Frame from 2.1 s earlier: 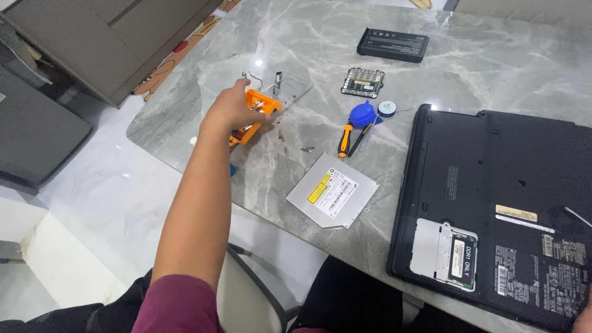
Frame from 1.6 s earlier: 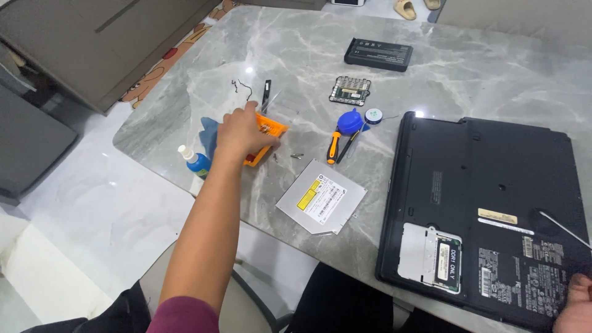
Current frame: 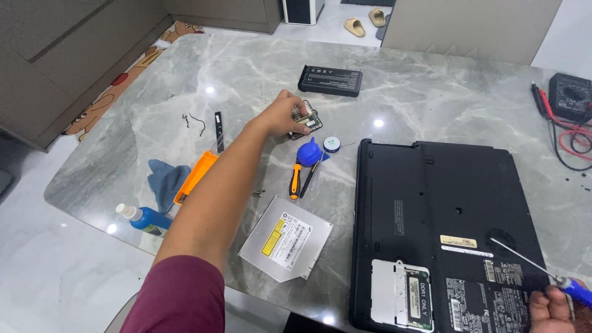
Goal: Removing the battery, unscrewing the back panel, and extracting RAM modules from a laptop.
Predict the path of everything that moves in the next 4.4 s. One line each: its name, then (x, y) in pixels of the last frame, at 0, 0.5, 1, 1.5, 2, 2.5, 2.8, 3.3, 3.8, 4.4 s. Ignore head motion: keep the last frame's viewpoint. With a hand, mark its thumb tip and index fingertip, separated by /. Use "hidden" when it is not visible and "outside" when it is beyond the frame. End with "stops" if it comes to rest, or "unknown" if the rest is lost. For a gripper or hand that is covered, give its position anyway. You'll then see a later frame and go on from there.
green RAM module: (304, 119) (301, 118) (293, 93) (353, 211) (430, 320) (436, 324) (455, 304) (444, 321) (447, 326) (434, 312)
blue-handled screwdriver: (553, 277) (555, 280) (578, 277) (589, 306) (491, 290) (485, 285) (507, 274) (493, 282) (509, 284) (582, 296)
left hand: (308, 131)/(305, 117) (306, 131)/(305, 117) (297, 96)/(298, 87) (347, 200)/(331, 170) (420, 309)/(408, 251) (425, 316)/(410, 253) (403, 329)/(405, 258) outside/(433, 269) outside/(440, 271) (410, 325)/(430, 261)
right hand: (557, 302)/(561, 288) (566, 301)/(587, 293) outside (519, 330)/outside outside/(490, 323) outside/(482, 313) (450, 332)/(503, 296) outside/(489, 306) outside/(509, 312) (578, 316)/(589, 292)

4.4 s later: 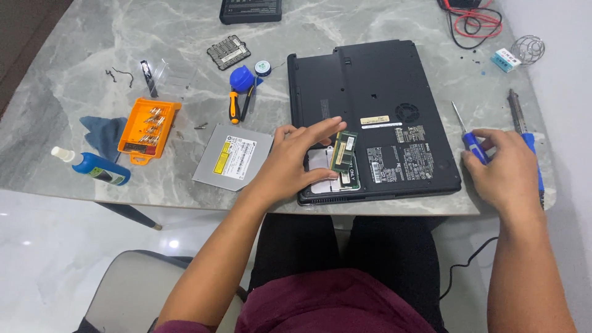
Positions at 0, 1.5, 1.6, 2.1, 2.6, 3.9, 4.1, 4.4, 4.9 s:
green RAM module: (343, 152) (370, 162) (364, 161) (362, 159) (365, 157) (354, 153) (353, 165) stops
left hand: (338, 181)/(339, 120) (351, 159)/(339, 123) (347, 154)/(337, 116) (341, 146)/(333, 110) (339, 188)/(331, 137) (349, 157)/(330, 125) (328, 171)/(331, 141) (327, 174)/(330, 146) (326, 174)/(330, 147)
right hand: (466, 153)/(473, 134) (377, 184)/(384, 154) (369, 189)/(372, 151) (368, 184)/(368, 150) (369, 186)/(371, 151) (352, 179)/(354, 155) (363, 189)/(354, 171) (360, 190)/(351, 175) (357, 189)/(350, 176)

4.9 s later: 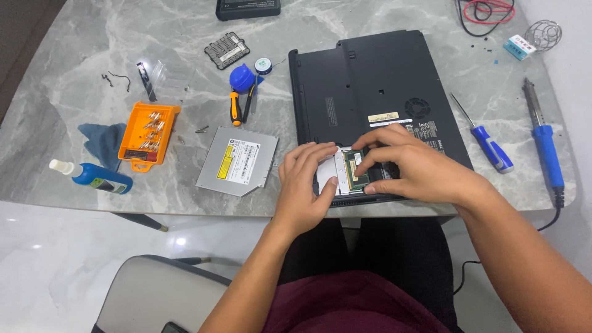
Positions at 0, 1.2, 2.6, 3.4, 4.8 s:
left hand: (333, 180)/(336, 151) (345, 192)/(338, 174) (347, 208)/(357, 180) (350, 203)/(352, 181) (349, 205)/(347, 181)
right hand: (366, 195)/(359, 181) (369, 190)/(360, 163) (379, 206)/(362, 167) (374, 205)/(357, 172) (250, 56)/(244, 52)

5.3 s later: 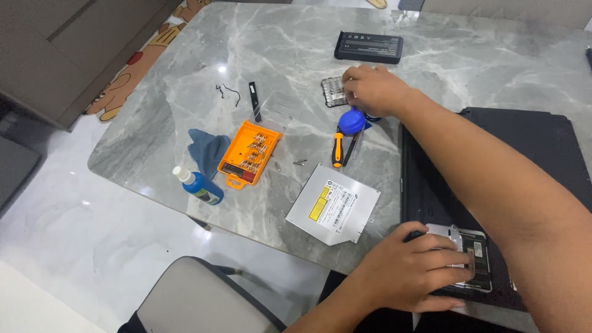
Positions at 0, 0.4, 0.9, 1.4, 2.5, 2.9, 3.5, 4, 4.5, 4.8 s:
black vented memory cover with metal lining: (337, 91) (347, 90) (392, 75) (495, 231) (481, 262) (476, 263) (474, 265) (476, 263) (472, 262) (469, 261)
left hand: (461, 300)/(466, 273) (461, 301)/(467, 273) (463, 288)/(465, 260) (456, 278)/(429, 219) (465, 298)/(476, 236) (445, 275)/(463, 226) (445, 257)/(456, 222) (440, 252)/(446, 216) (432, 240)/(440, 208) (435, 243)/(441, 209)
right hand: (350, 104)/(353, 101) (350, 108)/(352, 79) (403, 64)/(404, 65) (518, 232)/(503, 239) (496, 281)/(497, 225) (496, 285)/(493, 229) (479, 277)/(489, 232) (493, 270)/(499, 229) (479, 282)/(492, 229) (476, 284)/(487, 232)

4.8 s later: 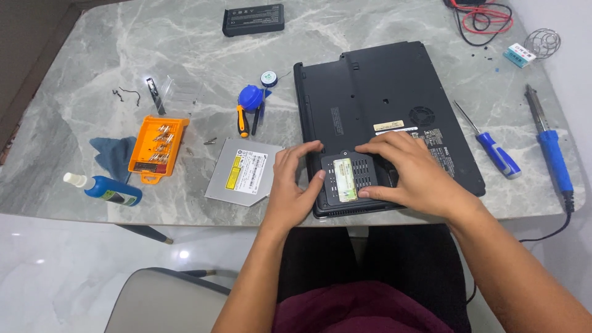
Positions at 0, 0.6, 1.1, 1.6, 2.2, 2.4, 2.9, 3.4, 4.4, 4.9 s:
blue-handled screwdriver: (486, 141) (486, 141) (486, 141) (486, 141) (500, 109) (449, 107) (365, 118) (355, 121) (353, 120) (345, 125)
left hand: (323, 173)/(319, 142) (333, 184)/(336, 159) (345, 197)/(344, 166) (347, 195)/(345, 171) (345, 192)/(345, 167) (345, 191)/(345, 167) (345, 192)/(344, 166) (343, 192)/(344, 167) (344, 191)/(347, 163) (344, 189)/(348, 163)
right hand: (359, 195)/(360, 151) (358, 191)/(360, 157) (371, 178)/(367, 157) (425, 155)/(426, 125) (490, 116)/(505, 98) (443, 104)/(489, 78) (359, 109)/(380, 71) (350, 115)/(360, 80) (355, 101)/(352, 77) (342, 117)/(339, 101)

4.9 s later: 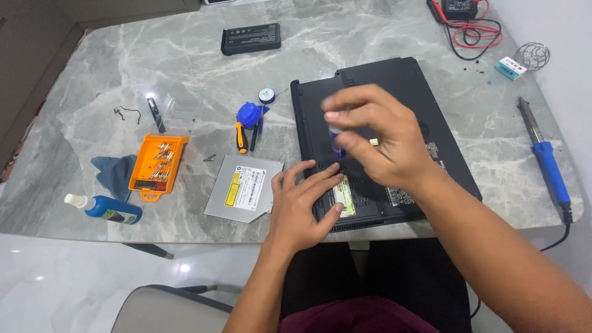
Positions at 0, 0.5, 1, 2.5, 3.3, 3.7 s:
left hand: (340, 203)/(343, 177) (340, 205)/(344, 176) (340, 203)/(343, 176) (333, 201)/(326, 174) (326, 197)/(326, 169) (299, 188)/(299, 161)
right hand: (335, 135)/(332, 120) (341, 130)/(356, 115) (340, 128)/(334, 113) (341, 127)/(346, 126) (344, 126)/(341, 118) (341, 135)/(346, 110)

